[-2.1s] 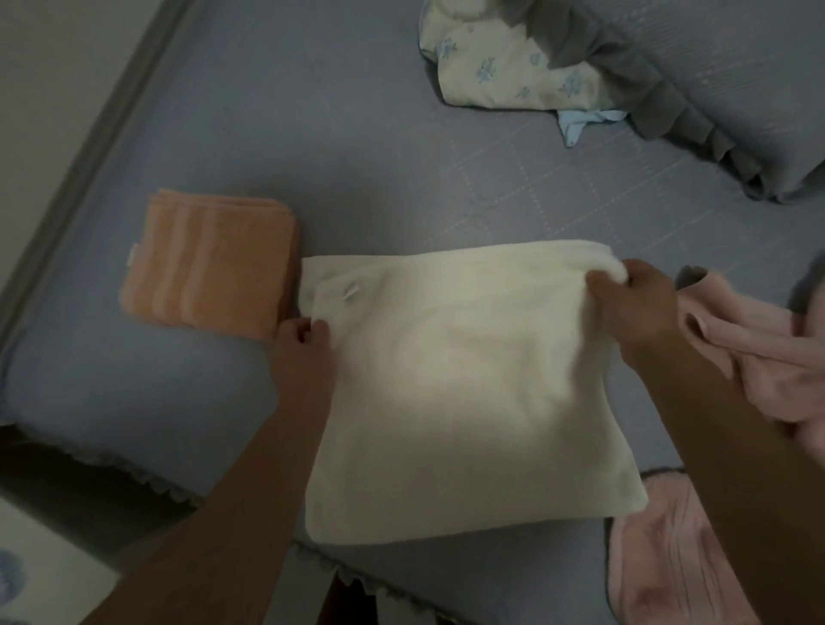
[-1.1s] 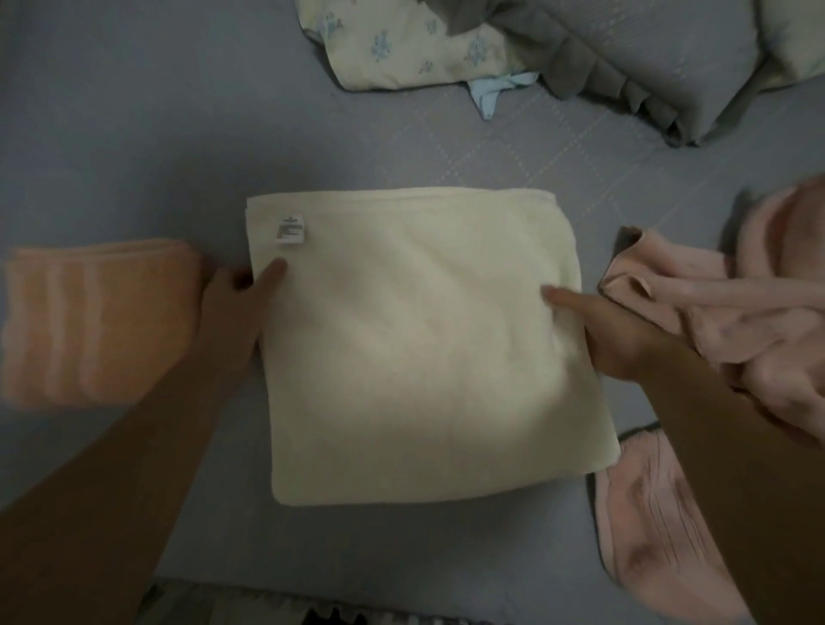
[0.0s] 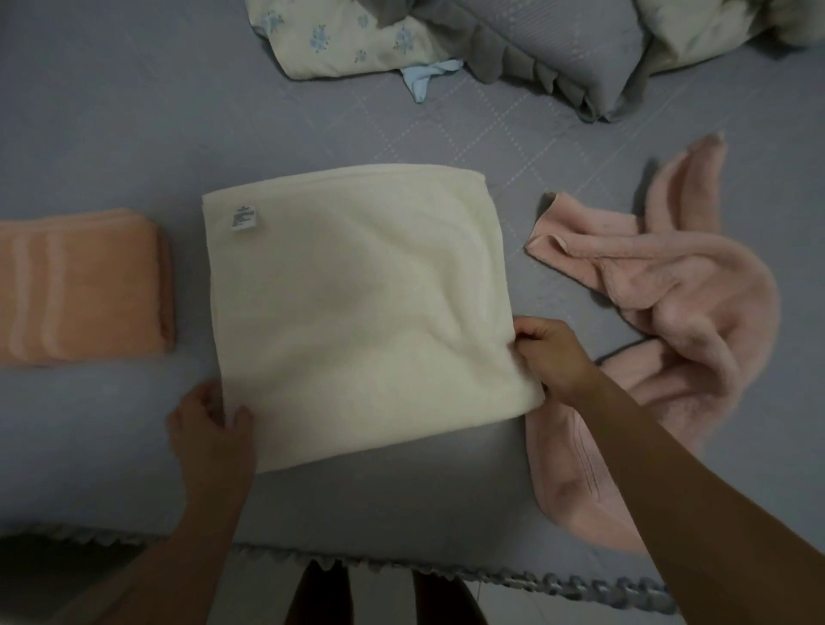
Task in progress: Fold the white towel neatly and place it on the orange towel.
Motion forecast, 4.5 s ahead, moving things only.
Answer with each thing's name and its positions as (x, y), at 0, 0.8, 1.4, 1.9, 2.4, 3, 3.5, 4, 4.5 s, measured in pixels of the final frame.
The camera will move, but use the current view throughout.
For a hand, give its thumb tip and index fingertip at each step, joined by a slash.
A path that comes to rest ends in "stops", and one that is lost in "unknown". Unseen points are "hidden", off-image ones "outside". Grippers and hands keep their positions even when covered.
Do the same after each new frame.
white towel: (367, 309) (360, 310) (390, 307) (392, 307) (390, 307) (418, 311) (390, 295) (387, 307) (383, 302)
left hand: (244, 413)/(220, 387) (443, 303)/(439, 302) (487, 301)/(486, 302) (501, 311)/(501, 312) (522, 300)/(525, 301) (480, 134)/(475, 126) (510, 304)/(506, 257) (235, 262)/(216, 218) (327, 481)/(337, 421)
right hand: (523, 354)/(488, 331) (509, 313)/(501, 319) (560, 306)/(553, 296) (549, 375)/(538, 381) (527, 282)/(529, 306) (519, 329)/(513, 337) (555, 363)/(547, 362) (468, 356)/(503, 311) (481, 440)/(488, 361)

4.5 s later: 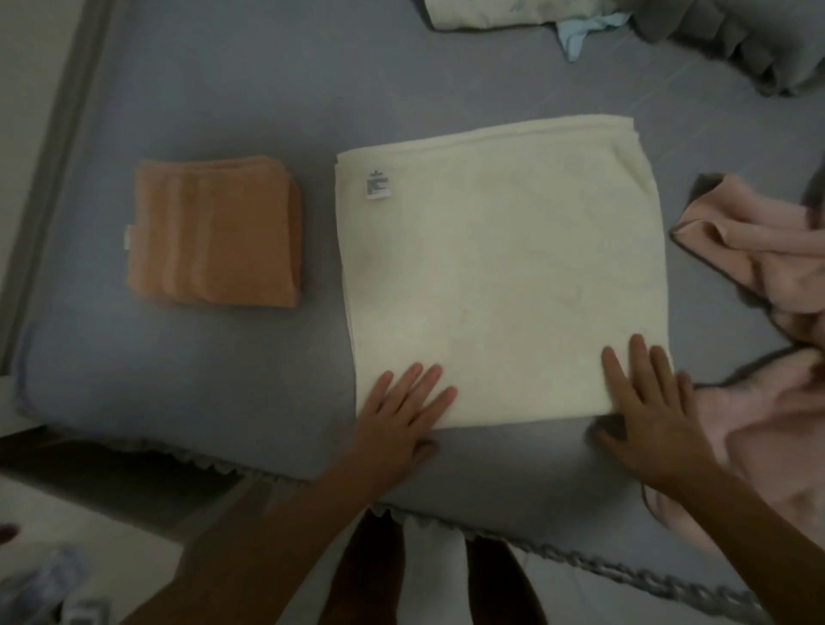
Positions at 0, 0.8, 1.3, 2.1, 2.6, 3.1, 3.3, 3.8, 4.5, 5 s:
white towel: (503, 277) (501, 398) (493, 332) (509, 334) (499, 336) (493, 323) (489, 331) (488, 406) (500, 312) (513, 299)
left hand: (432, 447)/(445, 391) (333, 456)/(337, 451) (354, 285)/(338, 281) (373, 327)/(375, 285) (375, 339)/(378, 298) (380, 332)/(376, 323) (393, 420)/(398, 412) (413, 511)/(374, 450) (457, 269)/(432, 255) (445, 294)/(439, 312)
right hand: (593, 429)/(614, 350) (682, 466)/(671, 468) (627, 303)/(635, 314) (407, 332)/(418, 279) (613, 306)/(663, 271) (627, 282)/(645, 275) (595, 238)/(630, 204) (544, 538)/(573, 520) (565, 291)/(566, 302) (562, 333)/(569, 341)

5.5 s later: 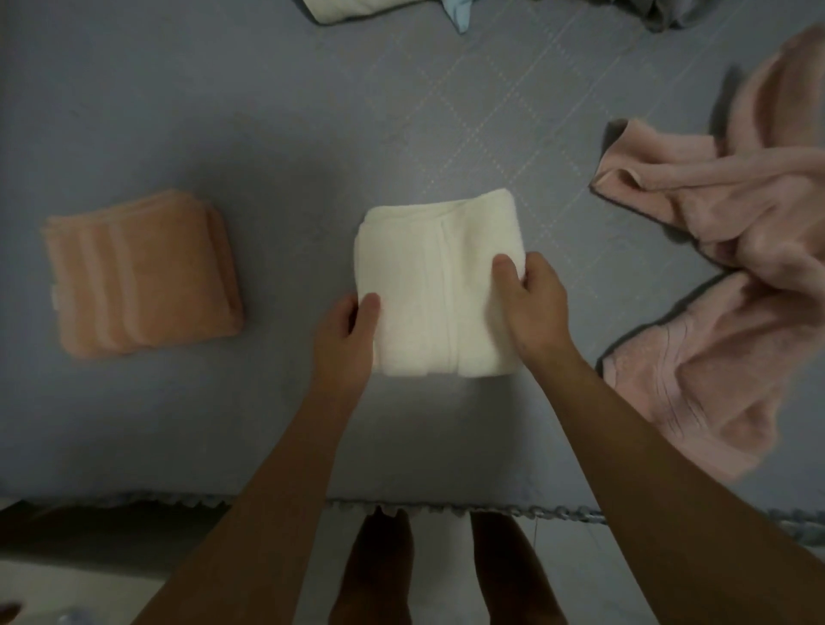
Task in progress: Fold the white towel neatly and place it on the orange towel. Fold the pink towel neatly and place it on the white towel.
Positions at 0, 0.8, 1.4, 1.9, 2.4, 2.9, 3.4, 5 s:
white towel: (440, 289) (443, 302) (338, 250) (206, 251) (163, 241) (174, 254) (165, 257) (132, 267)
left hand: (371, 300)/(369, 330) (406, 258)/(365, 218) (201, 282)/(214, 261) (145, 326)/(175, 315) outside (16, 294)/(8, 284) (12, 296)/(24, 270) (543, 355)/(540, 316)
right hand: (501, 256)/(508, 284) (478, 260)/(513, 223) (359, 253)/(365, 241) (155, 261)/(214, 237) (116, 240)/(153, 215) (145, 270)/(181, 266) (164, 246)/(170, 261) (753, 327)/(761, 309)

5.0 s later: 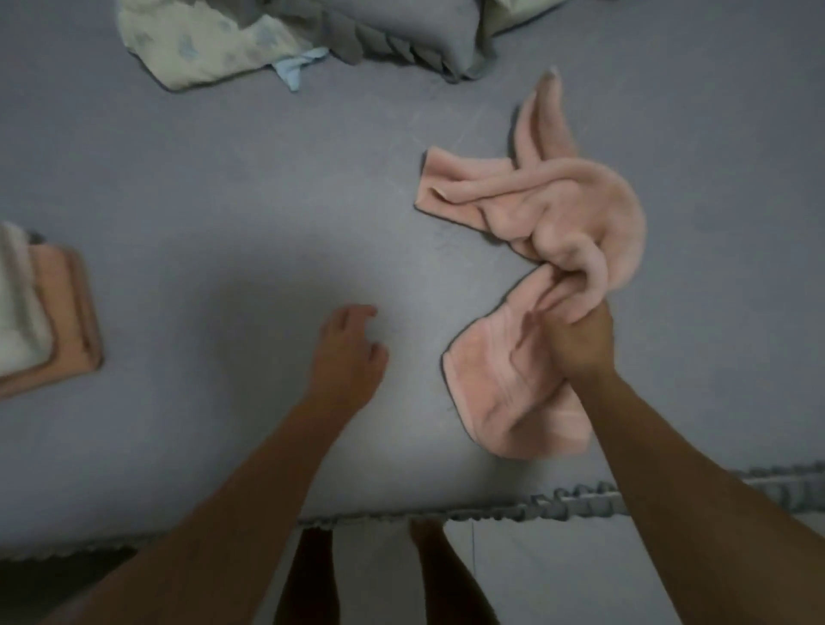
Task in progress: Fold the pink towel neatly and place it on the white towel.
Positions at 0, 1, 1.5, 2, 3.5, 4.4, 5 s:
pink towel: (548, 271) (502, 320) (333, 351) (276, 363) (343, 338) (360, 348) (356, 343)
left hand: (376, 352)/(373, 317) (495, 336)/(501, 317) (126, 333)/(202, 340) outside/(47, 315) (227, 354)/(226, 354) (219, 215)/(225, 215) (250, 235)/(254, 245)
right hand: (544, 306)/(558, 292) (575, 315)/(530, 325) (386, 303)/(356, 295) (396, 302)/(321, 331) (416, 342)/(417, 337) (440, 262)/(437, 230) (401, 216)/(427, 204)

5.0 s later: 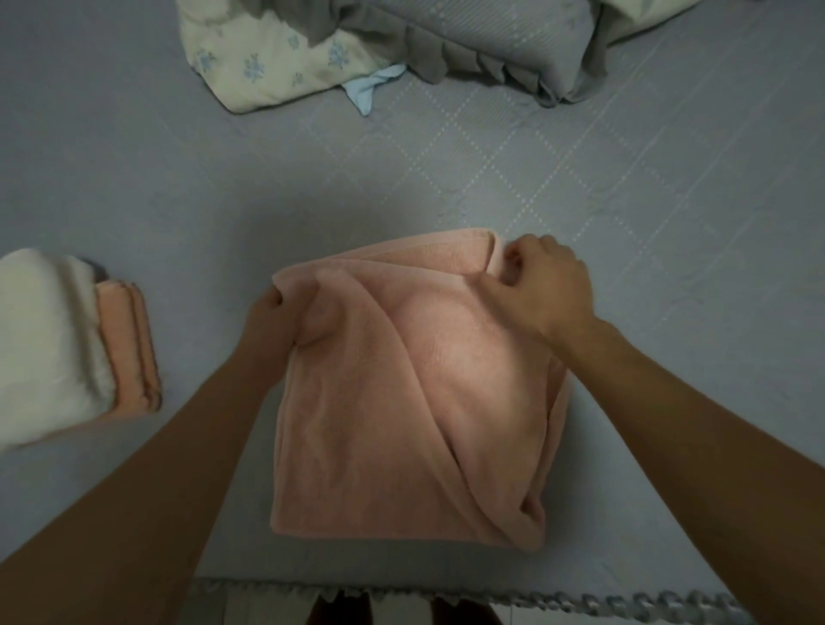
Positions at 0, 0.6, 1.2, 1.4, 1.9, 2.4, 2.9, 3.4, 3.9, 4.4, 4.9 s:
pink towel: (415, 393) (420, 388) (432, 377) (434, 380) (436, 395) (449, 432) (436, 446) (438, 442) (439, 431) (433, 377) (433, 391)
left hand: (315, 285)/(316, 288) (306, 284)/(307, 302) (310, 318)/(315, 337) (300, 344)/(303, 370) (310, 508)/(311, 503) (290, 544)/(285, 570) (294, 558)/(272, 577) (318, 341)/(313, 343) (312, 335)/(311, 353) (299, 318)/(285, 294) (307, 498)/(294, 499)
right hand: (483, 272)/(511, 254) (601, 250)/(601, 258) (573, 256)/(579, 258) (564, 331)/(573, 332) (543, 502)/(542, 485) (610, 542)/(625, 536) (596, 575)/(604, 565) (559, 353)/(559, 361) (565, 324)/(574, 326) (549, 321)/(557, 327) (577, 478)/(581, 481)

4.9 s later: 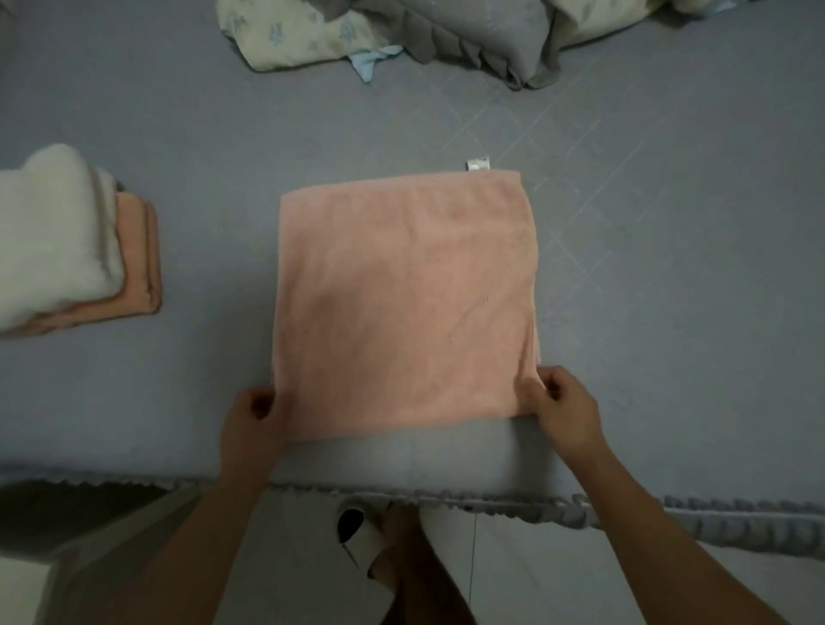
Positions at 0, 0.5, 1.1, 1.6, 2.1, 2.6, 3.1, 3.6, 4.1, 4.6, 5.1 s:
pink towel: (407, 304) (411, 315) (409, 324) (415, 316) (410, 320) (414, 315) (396, 316) (403, 267) (400, 260) (401, 274) (387, 257)
left hand: (287, 396)/(275, 398) (291, 413)/(284, 418) (340, 328)/(325, 294) (350, 227)/(340, 208) (317, 211)/(312, 194) (300, 403)/(277, 371) (219, 388)/(235, 368) (289, 234)/(282, 253) (363, 238)/(358, 203) (318, 248)/(297, 222) (303, 269)/(282, 287)
right hand: (526, 381)/(529, 385) (547, 406)/(546, 413) (474, 315)/(490, 268) (508, 208)/(515, 183) (500, 185)/(508, 181) (532, 382)/(534, 391) (581, 372)/(582, 345) (502, 234)/(515, 247) (424, 238)/(429, 204) (504, 260)/(538, 234) (484, 205)/(494, 208)

